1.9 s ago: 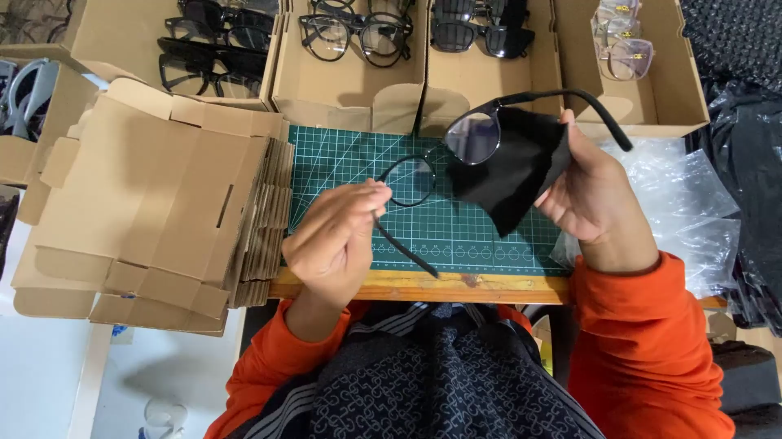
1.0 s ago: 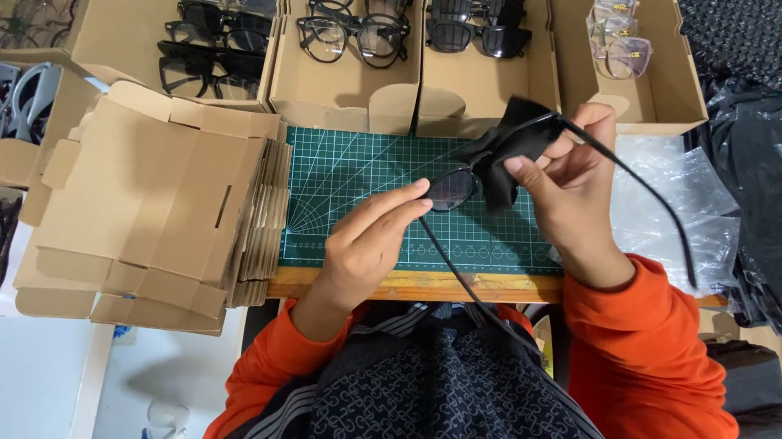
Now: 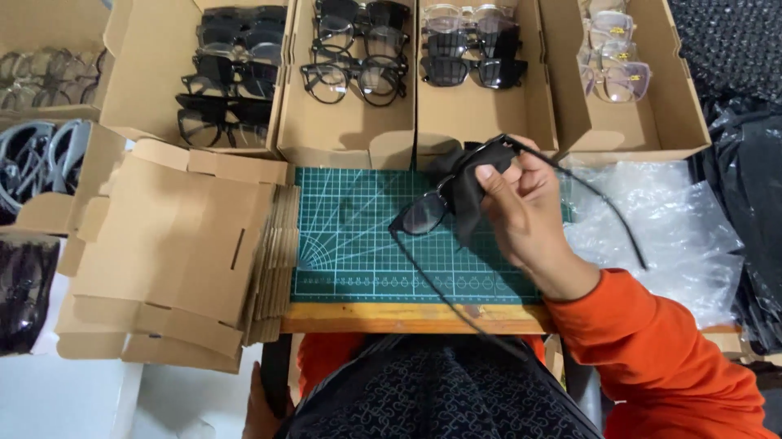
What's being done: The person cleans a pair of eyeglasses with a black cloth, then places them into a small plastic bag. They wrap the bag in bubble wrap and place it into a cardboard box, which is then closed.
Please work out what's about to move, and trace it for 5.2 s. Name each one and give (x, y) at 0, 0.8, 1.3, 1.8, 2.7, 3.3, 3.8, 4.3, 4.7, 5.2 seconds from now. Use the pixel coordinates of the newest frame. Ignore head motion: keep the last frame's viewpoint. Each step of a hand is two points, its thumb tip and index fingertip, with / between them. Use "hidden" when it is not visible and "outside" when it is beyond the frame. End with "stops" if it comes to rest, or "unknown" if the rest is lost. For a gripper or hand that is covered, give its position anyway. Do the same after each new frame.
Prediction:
black round-frame eyeglasses: (448, 182) (456, 177) (457, 180) (457, 178) (450, 196) (448, 200) (440, 213) (438, 216) (438, 214) (443, 208)
black cleaning cloth: (473, 180) (480, 172) (480, 171) (479, 177) (474, 193) (496, 187) (474, 208) stops
left hand: (290, 389)/(250, 361) (294, 385)/(264, 395) unknown
right hand: (483, 170)/(491, 157) (489, 163)/(500, 155) (493, 166)/(509, 152) (495, 167)/(510, 153) (487, 185)/(502, 168) (508, 179)/(559, 142) (463, 201)/(519, 131) (462, 205)/(510, 144) (466, 202)/(499, 148) (465, 210)/(485, 158)

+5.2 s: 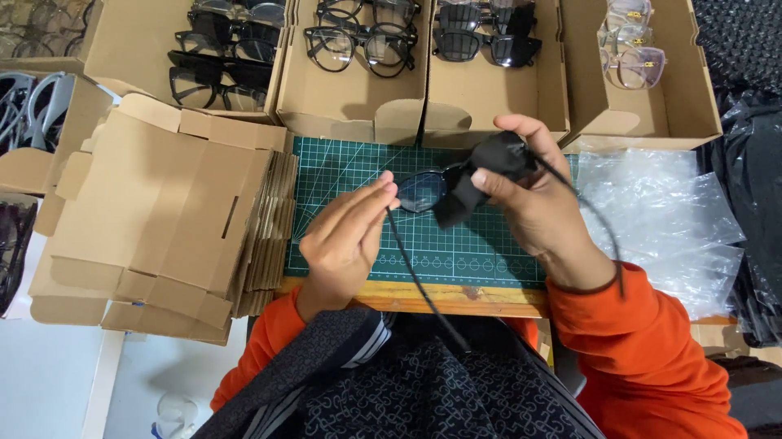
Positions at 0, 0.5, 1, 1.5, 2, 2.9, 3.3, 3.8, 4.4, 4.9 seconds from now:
black round-frame eyeglasses: (453, 171) (460, 174) (463, 172) (465, 172) (466, 160) (464, 162) (460, 159) (463, 162) (451, 166) (457, 165)
black cleaning cloth: (486, 173) (493, 171) (491, 173) (496, 179) (453, 197) (458, 195) (455, 198) (463, 202) (447, 210) (457, 206)
left hand: (392, 203)/(399, 194) (403, 207)/(408, 201) (413, 216)/(416, 211) (413, 221)/(418, 216) (416, 225)/(425, 220) (431, 230)/(440, 224) (431, 229)/(437, 224) (435, 232)/(440, 229) stops
right hand: (475, 175)/(499, 122) (488, 164)/(516, 123) (484, 163)/(481, 129) (487, 168)/(490, 136) (444, 212)/(457, 138) (441, 207)/(515, 166) (456, 189)/(488, 186) (478, 183)/(499, 201) (464, 188)/(451, 174) (468, 190)/(474, 184)

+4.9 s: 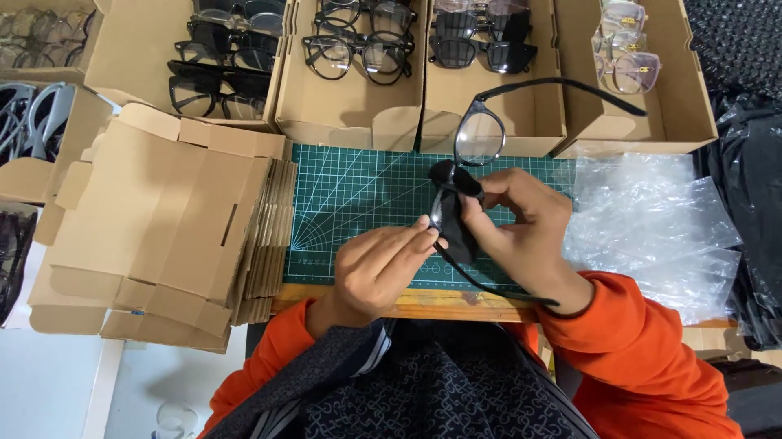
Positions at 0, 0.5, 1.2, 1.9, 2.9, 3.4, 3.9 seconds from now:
black round-frame eyeglasses: (455, 169) (449, 166) (470, 169) (449, 172) (458, 177) (478, 193) (480, 193)
black cleaning cloth: (456, 210) (448, 209) (460, 211) (454, 162) (485, 162) (506, 175) (509, 186)
left hand: (432, 242)/(437, 234) (431, 239)/(437, 231) (433, 239)/(440, 232) (424, 228)/(418, 221) (424, 234)/(430, 230) (437, 247)/(443, 244) (431, 247)/(436, 242)
right hand: (466, 195)/(472, 188) (455, 198)/(467, 180) (445, 201)/(455, 195) (503, 190)/(457, 165) (493, 158)/(493, 153) (506, 157)/(508, 153) (502, 151)/(501, 162)

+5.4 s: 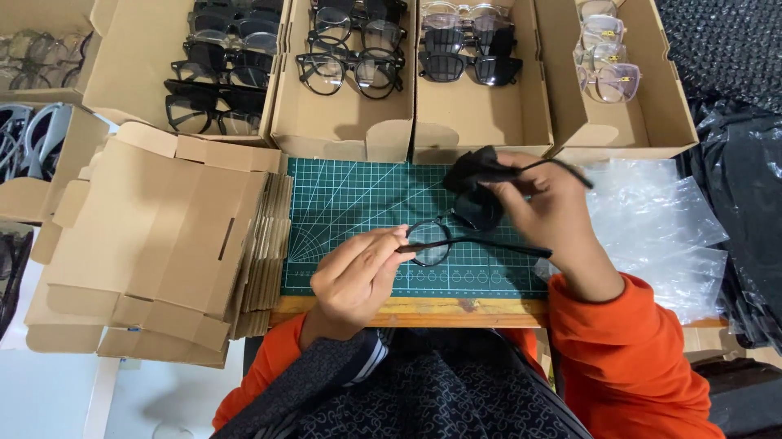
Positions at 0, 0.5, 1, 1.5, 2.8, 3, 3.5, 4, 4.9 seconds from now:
black round-frame eyeglasses: (447, 218) (452, 214) (452, 210) (449, 208) (430, 200) (425, 204) (421, 210) (424, 216) (474, 271)
black cleaning cloth: (477, 180) (544, 145) (505, 164) (587, 144) (428, 266) (463, 248) (484, 242) (489, 240) (587, 237)
left hand: (409, 247)/(402, 234) (417, 251)/(409, 239) (411, 243)/(404, 238) (412, 241)/(404, 232) (429, 257)/(427, 256) (442, 259)/(438, 256) (440, 263)/(434, 266) (443, 262)/(437, 265) (434, 251)/(425, 221)
right hand: (488, 181)/(479, 170) (557, 140)/(571, 126) (505, 159)/(512, 135) (630, 125)/(650, 137) (422, 263)/(425, 257) (454, 253)/(459, 251) (473, 243)/(467, 237) (483, 234)/(473, 226) (573, 245)/(574, 234)

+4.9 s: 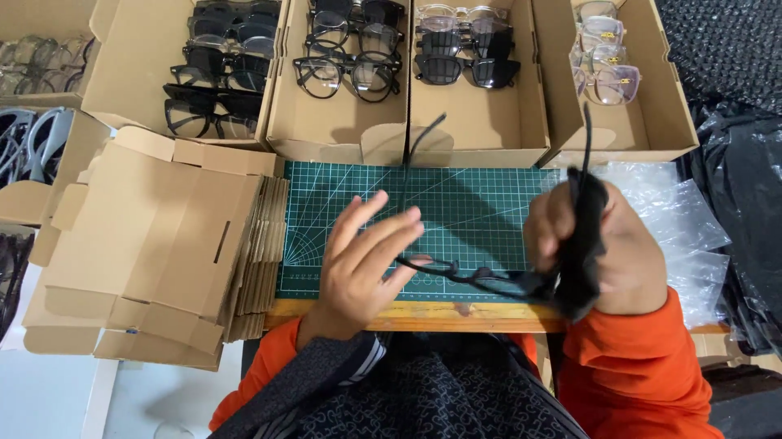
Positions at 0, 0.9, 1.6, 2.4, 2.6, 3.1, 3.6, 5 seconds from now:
black round-frame eyeglasses: (467, 277) (447, 219) (429, 194) (426, 198) (425, 199) (422, 204) (421, 206) (456, 228)
black cleaning cloth: (580, 244) (540, 167) (511, 194) (496, 193) (503, 195) (498, 202) (494, 224) (504, 206)
left hand: (431, 256)/(421, 226) (417, 260)/(397, 248) (394, 242)/(386, 232) (381, 249)/(378, 230) (379, 252)/(376, 232) (374, 249)/(373, 231) (372, 249)/(367, 228) (407, 269)/(413, 255)
right hand: (566, 252)/(567, 240) (517, 171)/(539, 174) (507, 176)/(507, 179) (518, 168)/(511, 167) (516, 160)/(525, 175) (530, 167)/(518, 206) (537, 167)/(515, 192) (511, 186)/(550, 196)

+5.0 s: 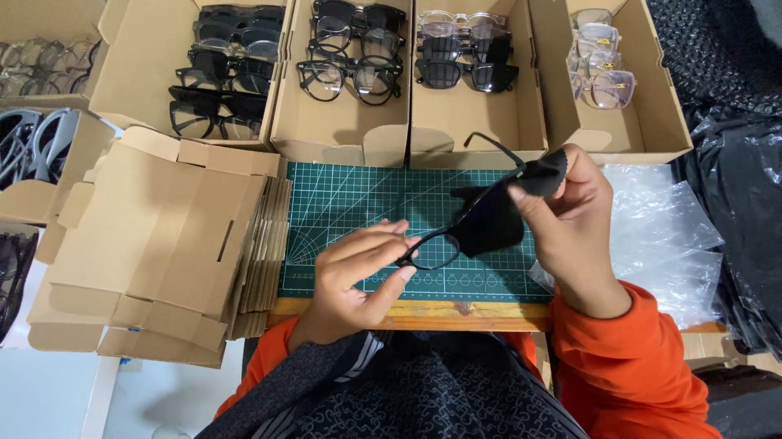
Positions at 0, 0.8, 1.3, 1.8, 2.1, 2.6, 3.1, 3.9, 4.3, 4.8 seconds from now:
black cleaning cloth: (505, 205) (494, 191) (496, 199) (498, 205) (496, 200) (500, 203) (502, 202) (489, 191) (495, 202) (496, 193)
left hand: (410, 266)/(416, 252) (419, 267)/(422, 250) (420, 267)/(427, 254) (422, 272)/(426, 255) (419, 267)/(422, 252) (423, 274)/(423, 252) (419, 269)/(421, 248) (416, 266)/(416, 244) stops
right hand: (512, 185)/(550, 195) (482, 195)/(518, 171) (484, 192)/(485, 192) (504, 179)/(497, 183) (486, 189)/(488, 190) (500, 189)/(493, 187) (497, 193)/(497, 178) (551, 188)/(511, 183) (480, 208)/(491, 194) (474, 209)/(485, 197)

